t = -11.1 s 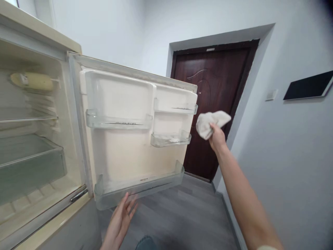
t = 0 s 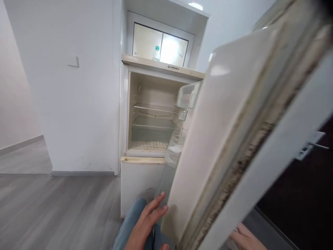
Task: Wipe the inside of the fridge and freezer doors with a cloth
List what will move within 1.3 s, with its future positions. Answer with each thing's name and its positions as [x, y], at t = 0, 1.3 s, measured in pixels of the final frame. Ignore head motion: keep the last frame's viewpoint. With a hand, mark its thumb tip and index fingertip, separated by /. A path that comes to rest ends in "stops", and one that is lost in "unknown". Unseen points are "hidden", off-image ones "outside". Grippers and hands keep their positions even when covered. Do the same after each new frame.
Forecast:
large white fridge door with shelves: [224, 142] [159, 116]
left hand: [161, 234]/[167, 208] [123, 146]/[118, 141]
right hand: [213, 219]/[216, 218] [210, 210]/[209, 212]

